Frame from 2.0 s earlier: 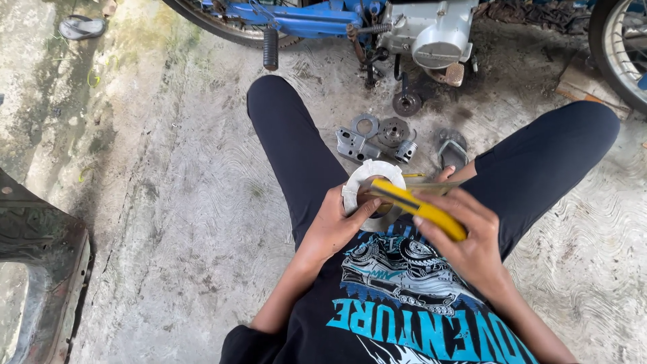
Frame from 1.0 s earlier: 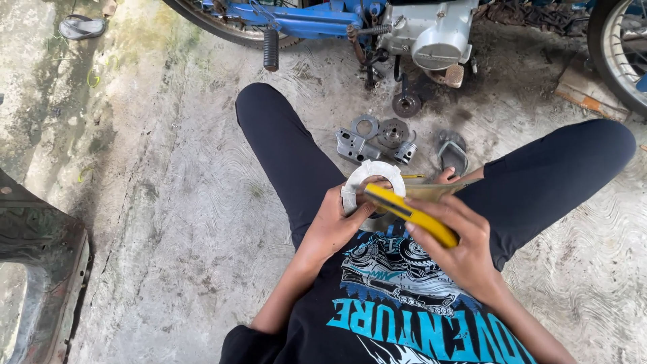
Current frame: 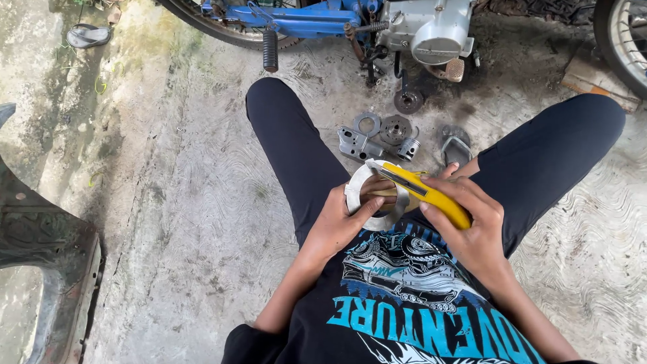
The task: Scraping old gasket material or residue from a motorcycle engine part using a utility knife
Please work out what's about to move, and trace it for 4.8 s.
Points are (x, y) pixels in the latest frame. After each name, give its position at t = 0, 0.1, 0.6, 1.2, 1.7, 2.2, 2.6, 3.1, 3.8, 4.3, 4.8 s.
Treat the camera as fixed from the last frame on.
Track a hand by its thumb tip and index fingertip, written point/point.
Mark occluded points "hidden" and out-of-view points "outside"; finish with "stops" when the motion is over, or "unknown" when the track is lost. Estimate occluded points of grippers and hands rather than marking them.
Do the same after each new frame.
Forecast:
yellow utility knife: (425, 192) (415, 207) (417, 204) (413, 215) (416, 212) (421, 208) (420, 207) (415, 208) (412, 203) (415, 196) (412, 203)
left hand: (383, 197)/(389, 184) (384, 197)/(389, 185) (382, 196)/(387, 183) (383, 198)/(388, 188) (372, 204)/(387, 196) (369, 205)/(390, 188) stops
right hand: (418, 210)/(419, 187) (413, 217)/(414, 194) (414, 215)/(413, 193) (412, 224)/(410, 202) (415, 222)/(414, 199) (419, 219)/(418, 196) (416, 219)/(416, 197) (413, 217)/(412, 196) (406, 213)/(407, 192) (409, 209)/(410, 187) (407, 213)/(408, 192)

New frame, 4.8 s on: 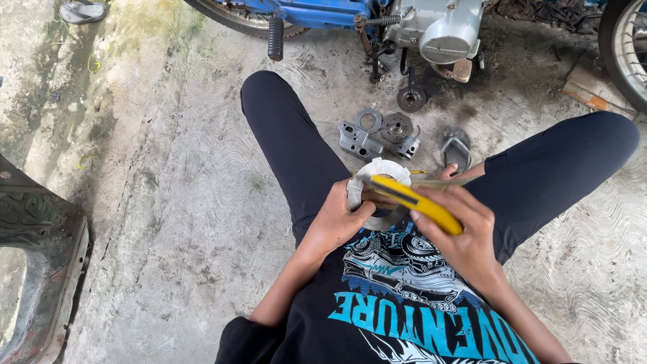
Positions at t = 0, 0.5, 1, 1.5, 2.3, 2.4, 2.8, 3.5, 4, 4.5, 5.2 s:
left hand: (369, 205)/(387, 187) (370, 203)/(388, 196) (372, 204)/(393, 190) (375, 202)/(393, 192) (371, 203)/(392, 196) (370, 203)/(388, 194) (372, 203)/(389, 197) (375, 202)/(393, 192) (368, 202)/(379, 204) (370, 205)/(391, 186) (368, 204)/(389, 187)

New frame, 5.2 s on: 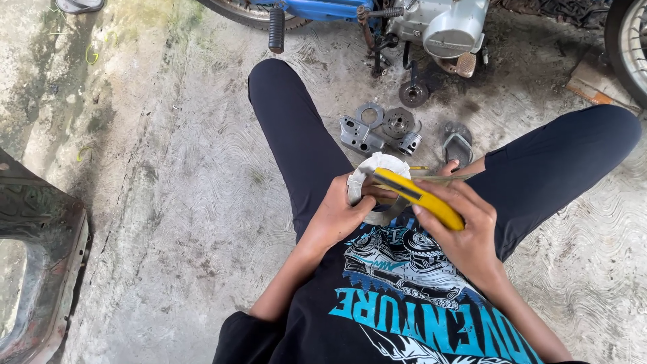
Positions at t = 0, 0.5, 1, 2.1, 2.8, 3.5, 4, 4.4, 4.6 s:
yellow utility knife: (419, 196) (415, 200) (413, 202) (413, 202) (420, 193) (409, 205) stops

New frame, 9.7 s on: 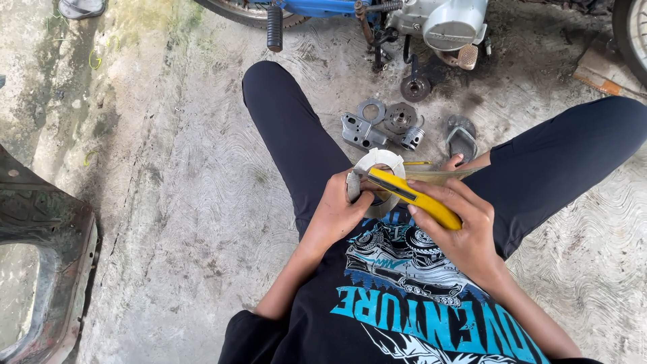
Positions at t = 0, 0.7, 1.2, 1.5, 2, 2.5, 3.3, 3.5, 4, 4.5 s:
yellow utility knife: (414, 195) (418, 186) (418, 186) (420, 185) (418, 188) (420, 190) (425, 185) (424, 189) (422, 190) (493, 157)
notched metal ring plate: (376, 184) (378, 186) (378, 186) (376, 188) (374, 186) (376, 186) (378, 184) (377, 185) (378, 185) (378, 170)
left hand: (367, 194)/(384, 181) (371, 196)/(388, 178) (372, 194)/(389, 178) (372, 195)/(389, 178) (371, 193)/(389, 183) (369, 195)/(383, 186) (374, 193)/(391, 180) (372, 196)/(387, 176) (373, 194)/(385, 186) (374, 171)/(382, 147)
right hand: (410, 205)/(412, 183) (413, 197)/(415, 176) (410, 200)/(413, 178) (413, 198)/(415, 178) (410, 202)/(413, 181) (413, 201)/(416, 180) (419, 197)/(421, 177) (418, 199)/(420, 180) (418, 201)/(420, 179) (488, 175)/(507, 146)

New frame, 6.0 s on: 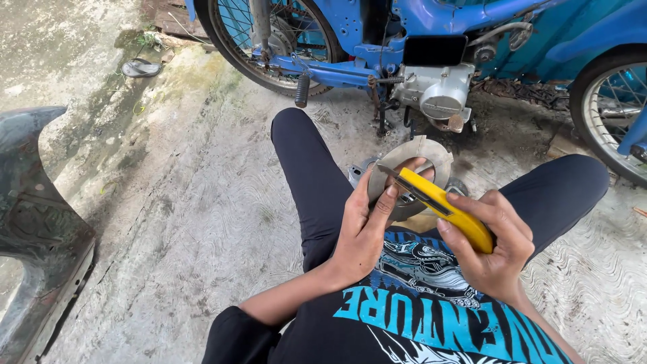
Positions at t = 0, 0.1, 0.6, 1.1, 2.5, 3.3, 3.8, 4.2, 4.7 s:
yellow utility knife: (444, 205) (454, 202) (500, 180) (496, 183) (447, 212) (425, 220) (432, 210) (437, 204) (430, 213)
notched metal ring plate: (409, 179) (413, 177) (434, 165) (441, 164) (391, 187) (390, 187) (388, 189) (389, 192) (393, 197)
left hand: (397, 189)/(410, 158) (400, 188)/(413, 156) (420, 180)/(436, 137) (430, 184)/(443, 135) (378, 197)/(388, 172) (381, 198)/(388, 172) (386, 201)/(388, 174) (392, 211)/(386, 176) (391, 217)/(388, 186)
right hand: (443, 221)/(455, 196) (450, 217)/(466, 191) (490, 199)/(520, 170) (486, 203)/(511, 172) (444, 226)/(461, 209) (426, 231)/(438, 210) (427, 224)/(439, 201) stops

